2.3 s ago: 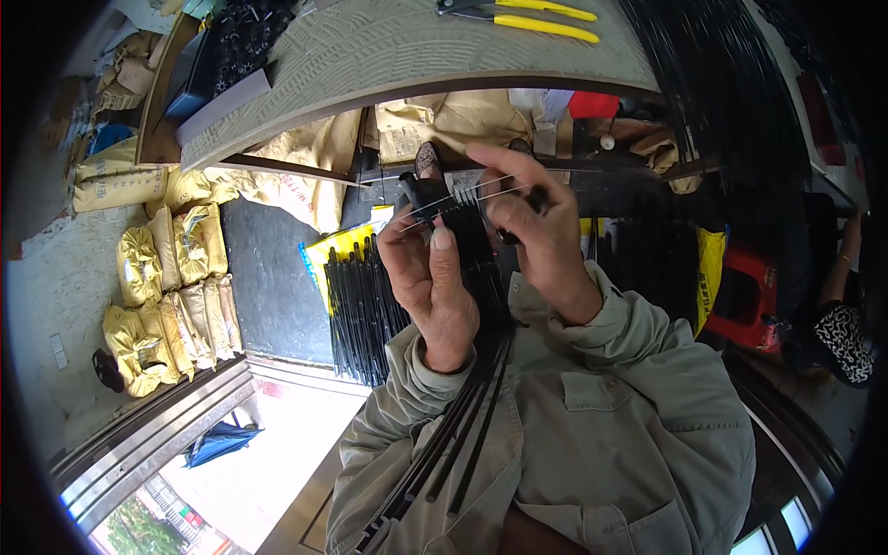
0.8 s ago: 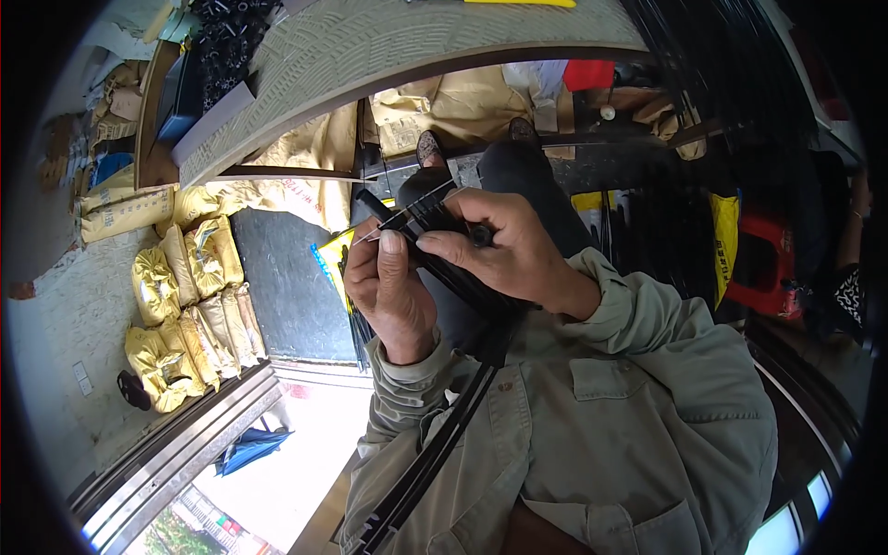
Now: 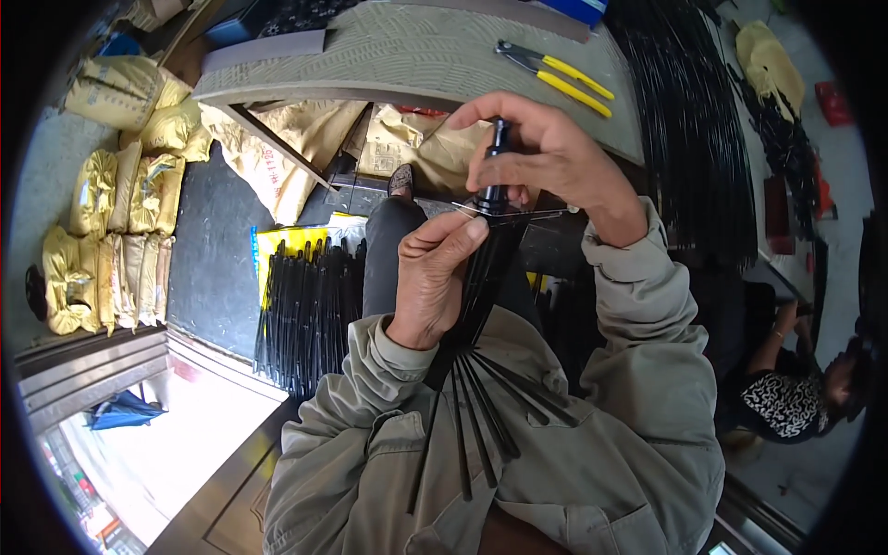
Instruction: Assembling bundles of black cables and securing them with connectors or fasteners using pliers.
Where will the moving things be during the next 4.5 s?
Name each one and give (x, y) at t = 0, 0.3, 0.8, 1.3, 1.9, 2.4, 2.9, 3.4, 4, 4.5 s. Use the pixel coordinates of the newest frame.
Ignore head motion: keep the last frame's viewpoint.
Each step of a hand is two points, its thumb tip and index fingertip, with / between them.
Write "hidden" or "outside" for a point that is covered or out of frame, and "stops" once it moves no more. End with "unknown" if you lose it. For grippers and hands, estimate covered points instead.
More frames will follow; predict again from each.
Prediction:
bundle of black umbrella ribs: (481, 284) (478, 285) (466, 288) (465, 292) (433, 293) (436, 302) (438, 295) (336, 232) (321, 258) (315, 267)
black tubular plastic runner: (495, 166) (486, 163) (463, 164) (458, 167) (367, 186) (358, 197) (415, 189) (336, 188) (311, 214) (310, 231)
left hand: (472, 229)/(475, 211) (473, 226)/(475, 205) (463, 224)/(460, 196) (452, 227)/(452, 197) (376, 239)/(397, 206) (361, 248)/(385, 206) (348, 251)/(407, 196) (354, 226)/(337, 194) (328, 255)/(322, 228) (324, 257)/(324, 235)
right hand: (475, 174)/(457, 137) (467, 175)/(462, 127) (443, 178)/(455, 135) (447, 185)/(462, 115) (416, 244)/(416, 238) (409, 256)/(408, 252) (431, 253)/(426, 243) (386, 239)/(392, 230) (351, 257)/(357, 247) (364, 267)/(369, 254)

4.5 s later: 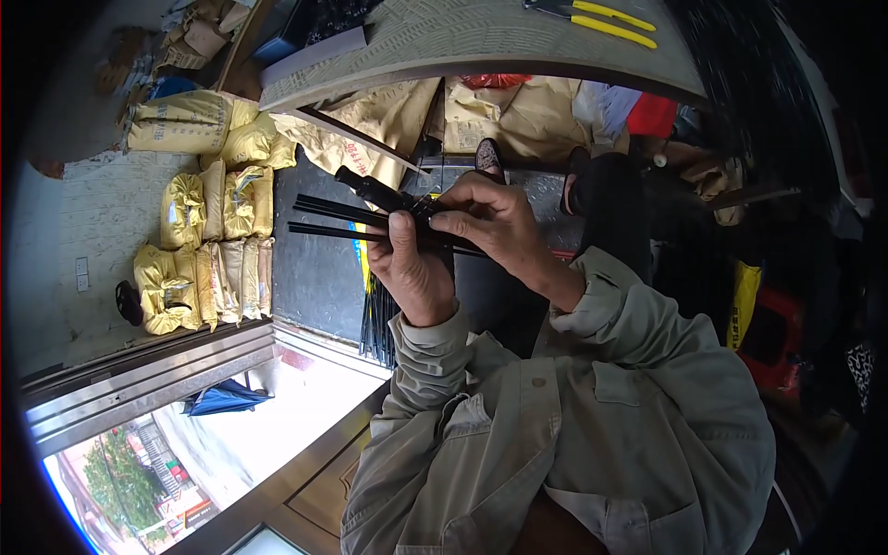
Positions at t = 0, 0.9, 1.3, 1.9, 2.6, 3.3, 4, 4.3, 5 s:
bundle of black umbrella ribs: (388, 226) (396, 227) (399, 225) (399, 232) (399, 238) (413, 242) (451, 218) (437, 255) (474, 297)
black tubular plastic runner: (380, 194) (385, 193) (382, 197) (386, 204) (387, 216) (408, 223) (466, 207) (462, 248) (495, 292)
yellow-handled pliers: (586, 15) (586, 15) (586, 15) (586, 15) (586, 15) (586, 15) (578, 12) (594, 104) (587, 214)
left hand: (394, 216)/(395, 197) (395, 219)/(406, 190) (391, 222)/(404, 189) (391, 229)/(404, 194) (405, 244)/(430, 205) (470, 232)/(459, 207) (506, 221)/(495, 207) (503, 257)/(488, 243) (515, 298)/(514, 292)
right hand: (436, 222)/(441, 211) (433, 224)/(437, 208) (437, 232)/(443, 217) (443, 230)/(445, 216) (449, 248)/(463, 223) (460, 244)/(458, 208) (587, 19)/(603, 13) (599, 134)/(594, 123) (590, 166)/(581, 162)

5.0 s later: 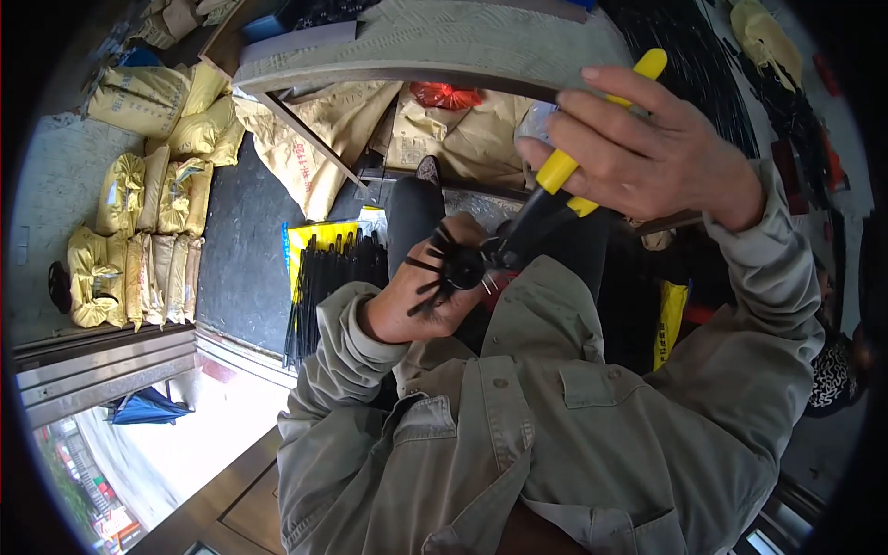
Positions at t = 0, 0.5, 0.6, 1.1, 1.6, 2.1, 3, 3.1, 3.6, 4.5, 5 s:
bundle of black umbrella ribs: (444, 271) (426, 225) (431, 222) (461, 258) (482, 274) (467, 266) (442, 228) (430, 225) (392, 233) (383, 229) (374, 236)
black tubular plastic runner: (465, 266) (442, 215) (448, 213) (492, 248) (503, 273) (492, 257) (462, 215) (449, 219) (404, 217) (400, 210) (400, 229)
yellow-handled pliers: (562, 191) (547, 197) (550, 197) (591, 243) (593, 264) (583, 250) (535, 204) (529, 207) (546, 104) (583, 134) (556, 187)
left hand: (483, 274)/(485, 266) (474, 227)/(464, 209) (477, 225)/(466, 206) (505, 265)/(510, 224) (523, 301)/(530, 234) (521, 302)/(531, 231) (518, 247)/(489, 183) (505, 246)/(477, 175) (459, 219)/(426, 158) (449, 218)/(417, 143) (464, 239)/(436, 168)
right hand: (565, 157)/(560, 150) (550, 180)/(551, 183) (554, 189)/(553, 190) (627, 288)/(594, 261) (609, 299)/(577, 244) (622, 298)/(572, 256) (526, 242)/(527, 221) (508, 249)/(509, 231) (459, 227)/(470, 188) (540, 154)/(535, 128) (545, 232)/(534, 203)

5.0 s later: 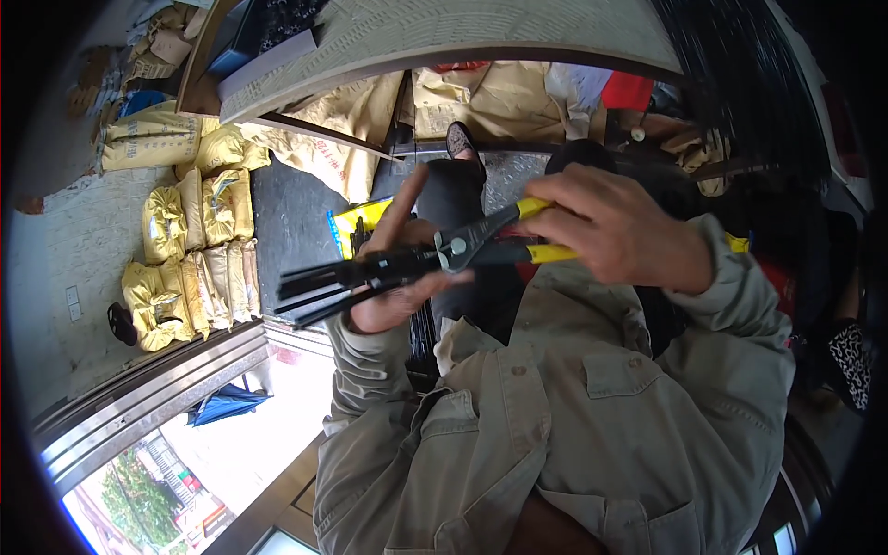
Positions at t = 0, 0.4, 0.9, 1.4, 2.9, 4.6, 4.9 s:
bundle of black umbrella ribs: (364, 280) (365, 297) (367, 291) (355, 269) (331, 214) (363, 212) (325, 207)
black tubular plastic runner: (388, 266) (389, 272) (390, 268) (397, 228) (341, 178) (368, 201) (332, 174)
yellow-handled pliers: (524, 230) (531, 250) (520, 227) (526, 220) (478, 180) outside outside
left hand: (458, 263)/(417, 186) (466, 301)/(451, 225) (464, 291)/(448, 228) (361, 275)/(442, 203) (330, 206)/(400, 170) (346, 211)/(399, 173) (298, 199)/(385, 160)
right hand: (555, 237)/(537, 206) (564, 275)/(540, 212) (569, 234)/(546, 203) (573, 247)/(562, 223) (494, 195)/(501, 177) outside (419, 83)/(420, 80)

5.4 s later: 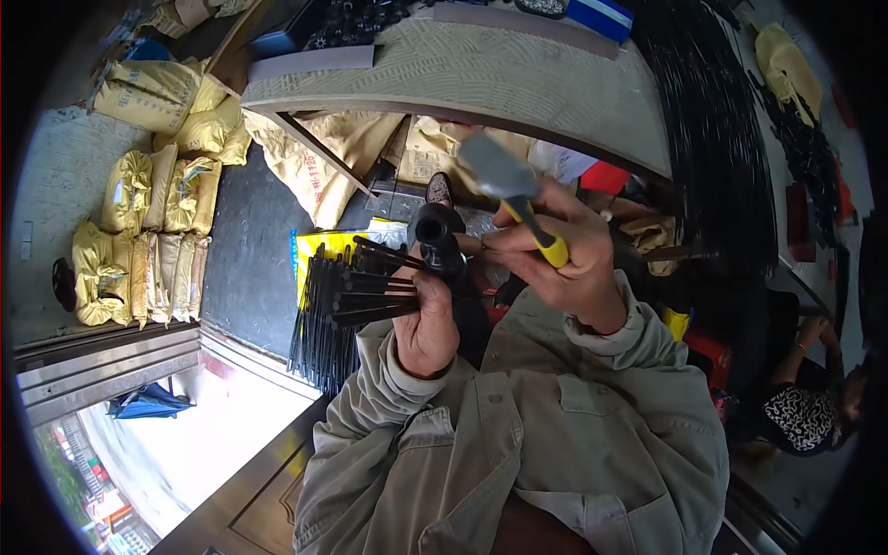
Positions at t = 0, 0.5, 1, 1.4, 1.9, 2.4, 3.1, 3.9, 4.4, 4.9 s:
bundle of black umbrella ribs: (402, 284) (420, 278) (413, 287) (414, 291) (385, 280) (375, 271) (405, 283) (410, 298) (442, 242) (622, 199)
black tubular plastic runner: (438, 241) (460, 255) (458, 263) (454, 265) (425, 255) (414, 249) (434, 252) (435, 279) hidden hidden
yellow-handled pliers: (522, 205) (564, 194) (558, 195) (563, 211) (510, 217) (556, 263) (545, 248) (553, 279) (578, 91) (589, 91)
left hand: (422, 280)/(476, 240) (440, 275)/(483, 249) (432, 284)/(477, 256) (433, 289)/(473, 257) (390, 278)/(441, 253) (370, 273)/(446, 247) (419, 276)/(468, 236) (415, 297)/(472, 260) (429, 241)/(447, 216) (433, 209)/(456, 204)
right hand: (493, 252)/(499, 232) (498, 284)/(502, 262) (491, 288)/(490, 269) (491, 288)/(493, 271) (461, 286)/(460, 265) (575, 248)/(567, 235) (584, 234)/(575, 217) (581, 299)/(571, 284) (574, 129)/(588, 99) (575, 202)/(548, 166)

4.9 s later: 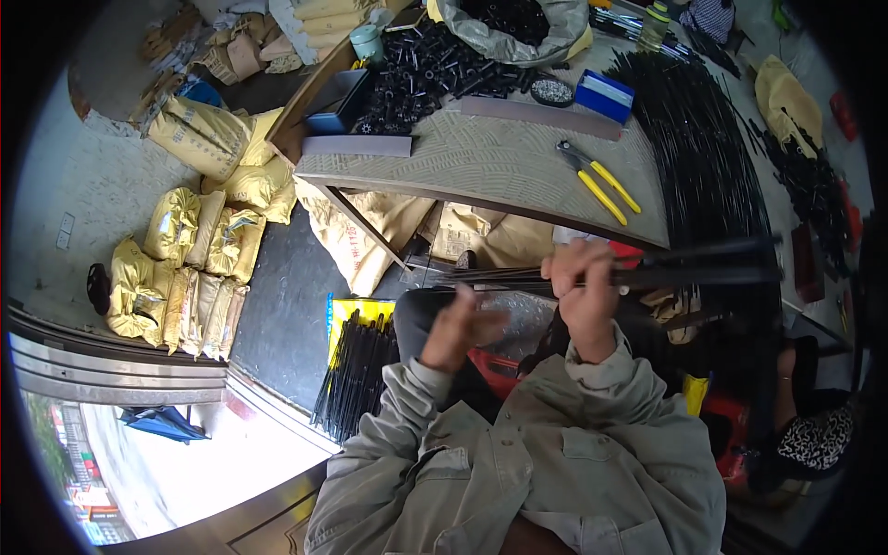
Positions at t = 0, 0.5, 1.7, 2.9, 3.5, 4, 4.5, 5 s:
bundle of black umbrella ribs: (610, 273) (515, 316) (456, 280) (564, 313) (553, 305) (532, 324) (475, 324) (464, 342)
black round notched cap: hidden hidden (431, 109) (572, 251) (555, 260) (524, 286) (478, 313) (465, 338)
left hand: (457, 285)/(477, 281) (510, 312)/(510, 285) (461, 292)/(471, 276) (571, 289)/(564, 257) (550, 284)/(542, 245) (515, 305)/(509, 270) (469, 324)/(474, 304) (456, 350)/(463, 331)
right hand: (569, 279)/(550, 249) (490, 325)/(487, 308) (431, 113)/(432, 103) (576, 287)/(586, 248) (568, 269)/(569, 257) (534, 319)/(539, 296) (484, 350)/(495, 321) (482, 354)/(481, 325)

